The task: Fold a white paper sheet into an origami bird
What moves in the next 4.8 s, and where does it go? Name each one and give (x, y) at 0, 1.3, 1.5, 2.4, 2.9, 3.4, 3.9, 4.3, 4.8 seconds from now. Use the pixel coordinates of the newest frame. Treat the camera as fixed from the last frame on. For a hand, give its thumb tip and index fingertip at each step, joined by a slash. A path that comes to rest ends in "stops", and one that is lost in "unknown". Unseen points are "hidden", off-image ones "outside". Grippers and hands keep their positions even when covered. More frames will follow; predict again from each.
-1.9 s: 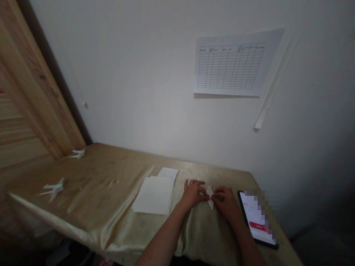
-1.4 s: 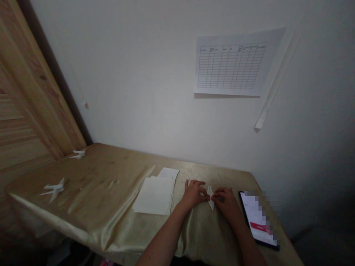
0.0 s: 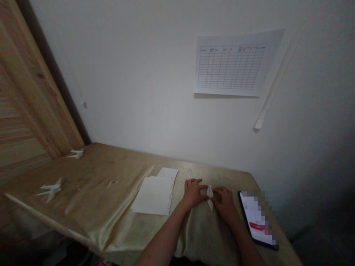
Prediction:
folded white origami paper: (210, 197) (214, 188) stops
left hand: (209, 199)/(209, 187) (212, 192)/(213, 186) stops
right hand: (213, 198)/(212, 192) (217, 190)/(215, 187) stops

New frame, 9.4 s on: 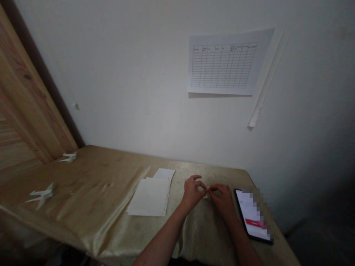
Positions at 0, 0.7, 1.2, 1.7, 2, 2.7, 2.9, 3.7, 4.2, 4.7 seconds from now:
left hand: (206, 191)/(206, 190) (207, 189)/(208, 187) (208, 190)/(209, 189) (206, 189)/(207, 187) (207, 189)/(206, 187) (207, 188)/(207, 186) (209, 193)/(208, 189) (209, 190)/(207, 186) (207, 188)/(206, 186) (208, 189)/(209, 182)

